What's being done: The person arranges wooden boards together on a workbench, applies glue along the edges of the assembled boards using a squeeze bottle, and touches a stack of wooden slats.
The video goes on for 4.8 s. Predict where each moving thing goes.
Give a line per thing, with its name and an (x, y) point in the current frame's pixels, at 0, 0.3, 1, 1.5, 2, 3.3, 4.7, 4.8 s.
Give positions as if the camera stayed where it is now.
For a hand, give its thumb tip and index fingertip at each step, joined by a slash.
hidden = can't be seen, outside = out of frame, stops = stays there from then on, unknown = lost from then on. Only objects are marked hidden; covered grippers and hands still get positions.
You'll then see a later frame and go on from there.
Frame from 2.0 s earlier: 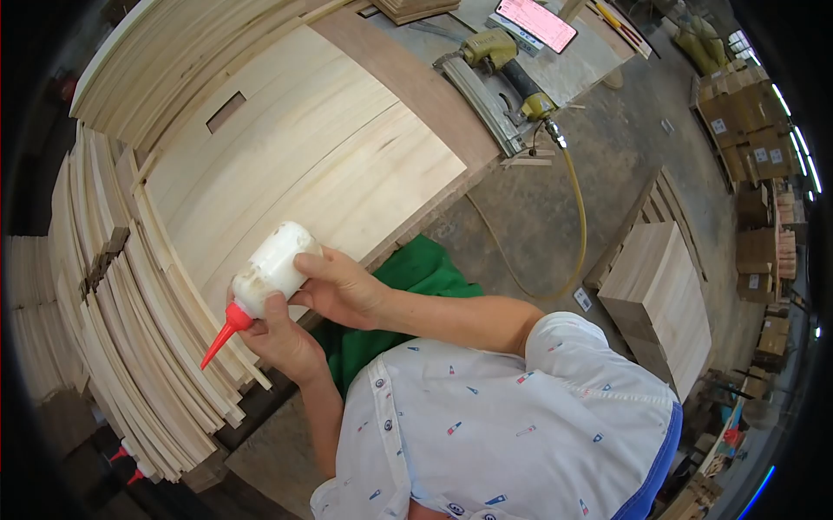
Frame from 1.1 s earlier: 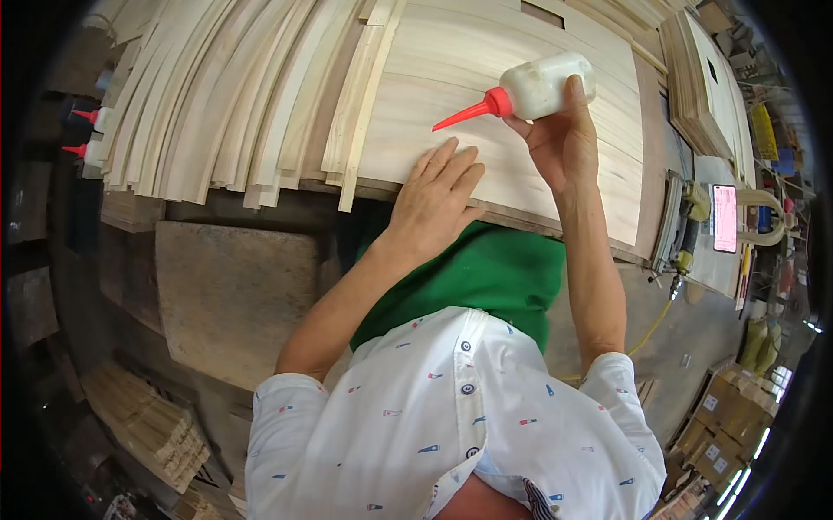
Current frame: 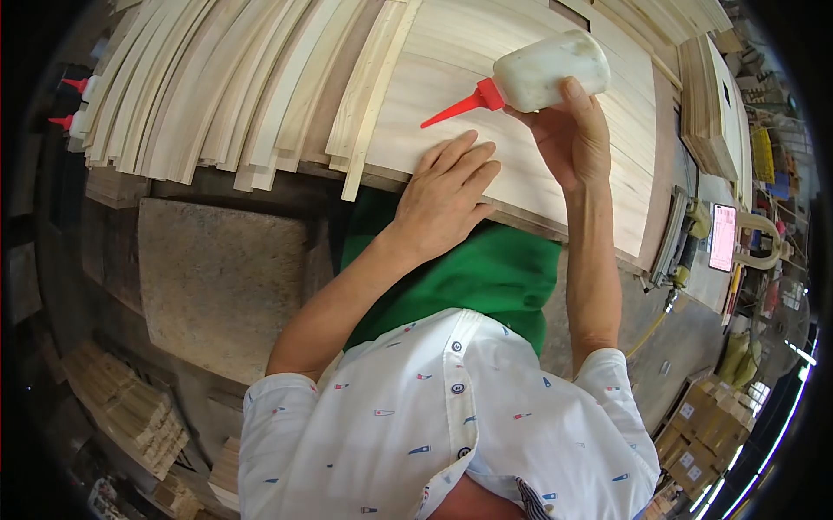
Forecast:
white glue squeeze bottle with red nozzle: (541, 74) (521, 76) (469, 87) (461, 86) (459, 85) outside outside outside
right hand: (573, 80)/(544, 55) (543, 80)/(518, 54) (475, 93)/(466, 69) (462, 90)/(461, 68) (458, 87)/(458, 69) outside outside outside

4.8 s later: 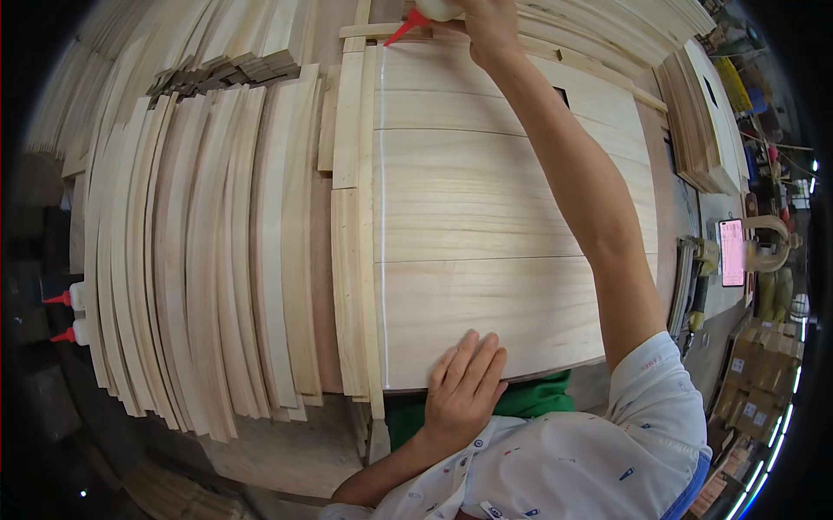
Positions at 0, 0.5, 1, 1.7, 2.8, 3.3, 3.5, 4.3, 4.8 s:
white glue squeeze bottle with red nozzle: (433, 8) (453, 9) (554, 27) (668, 90) (690, 151) (704, 212) (706, 236) (706, 328) (695, 349)
right hand: outside outside (562, 12)/(566, 3) (673, 84)/(678, 76) (708, 145)/(710, 140) (716, 207)/(719, 198) (718, 231)/(721, 221) (710, 329)/(710, 314) (707, 353)/(701, 331)

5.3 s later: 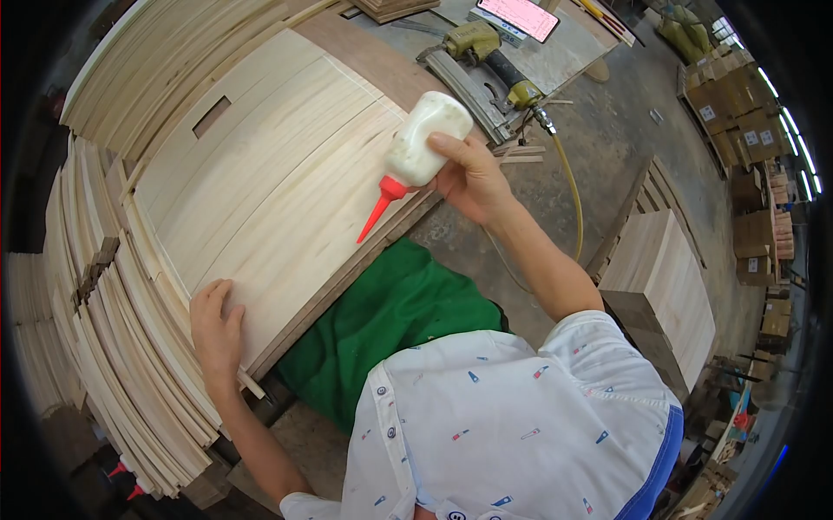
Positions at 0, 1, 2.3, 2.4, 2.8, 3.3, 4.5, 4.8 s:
white glue squeeze bottle with red nozzle: (424, 143) (226, 318) (449, 134) (470, 122) (515, 100) (466, 21) (416, 18) (416, 18)
left hand: (236, 312)/(226, 286) (227, 307)/(222, 290) (228, 312)/(222, 292) (229, 312)/(223, 290) (229, 312)/(222, 289) outside (423, 419)/(499, 395) (181, 314)/(171, 298)
right hand: (438, 135)/(419, 120) (226, 332)/(228, 285) (450, 135)/(453, 113) (472, 121)/(475, 101) (522, 96)/(519, 79) (461, 4)/(452, 1) (395, 144)/(393, 141) (455, 171)/(446, 178)

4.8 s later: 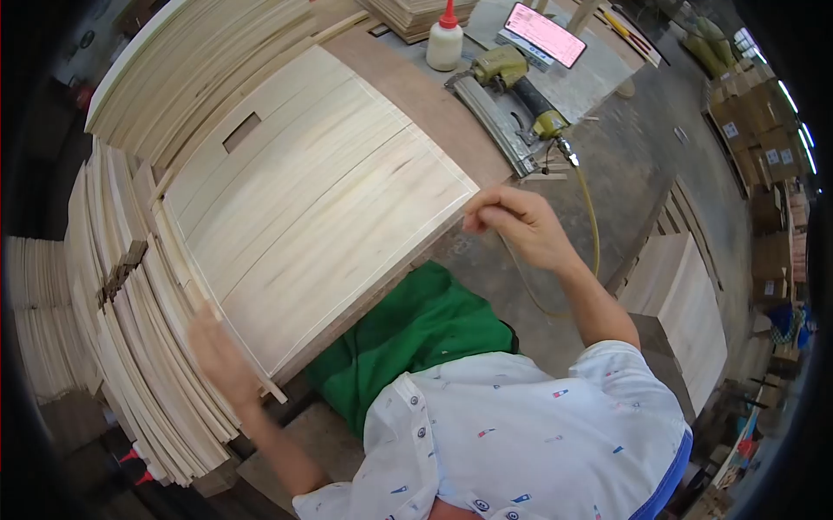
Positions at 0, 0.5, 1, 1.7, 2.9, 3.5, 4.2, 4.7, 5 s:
left hand: (215, 326)/(205, 311) (166, 365)/(147, 367) (173, 359)/(147, 364) (173, 361)/(146, 365) (170, 362)/(145, 364) (167, 365)/(150, 369) (164, 366)/(149, 372) (174, 364)/(148, 371) (171, 367)/(150, 372)
right hand: (479, 214)/(470, 220) (406, 321)/(402, 326) (394, 304)/(395, 314) (395, 306)/(394, 314) stops

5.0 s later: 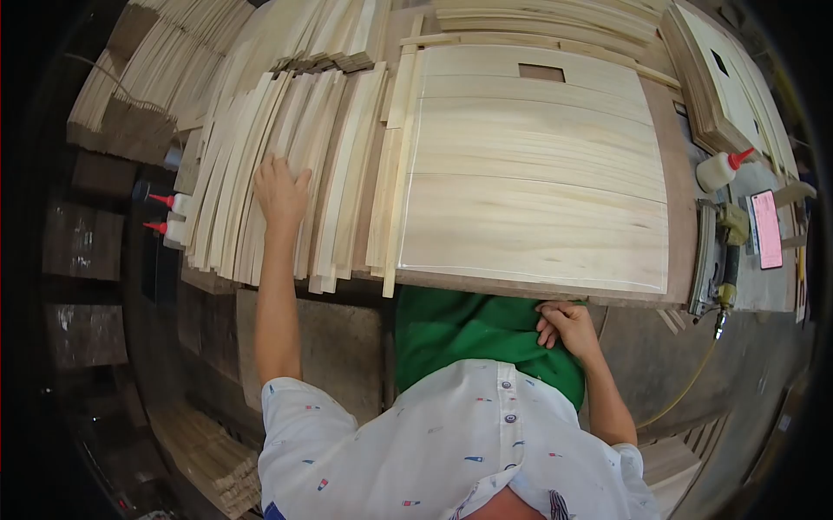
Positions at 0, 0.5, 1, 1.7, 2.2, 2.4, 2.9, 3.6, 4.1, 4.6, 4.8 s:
left hand: (305, 174)/(279, 160) (302, 172)/(280, 160) (299, 170)/(278, 165) (297, 170)/(276, 164) (297, 169)/(277, 165) (297, 169)/(277, 165) (292, 166)/(271, 157) (287, 184)/(276, 167) (293, 168)/(278, 155) (286, 169)/(274, 155) (284, 169)/(273, 155)

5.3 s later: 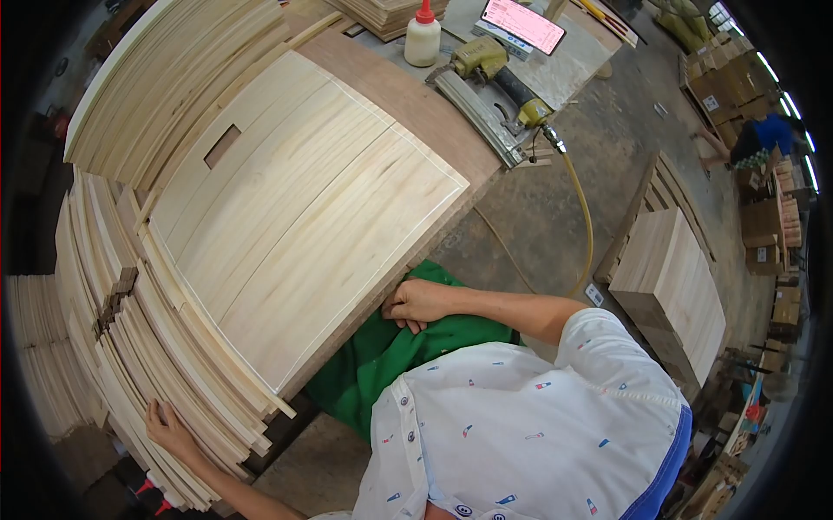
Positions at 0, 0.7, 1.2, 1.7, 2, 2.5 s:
right hand: (388, 315)/(401, 325) (391, 311)/(392, 318) (391, 313)/(395, 320) (392, 304)/(394, 308) (520, 204)/(506, 199) (770, 387)/(785, 373)

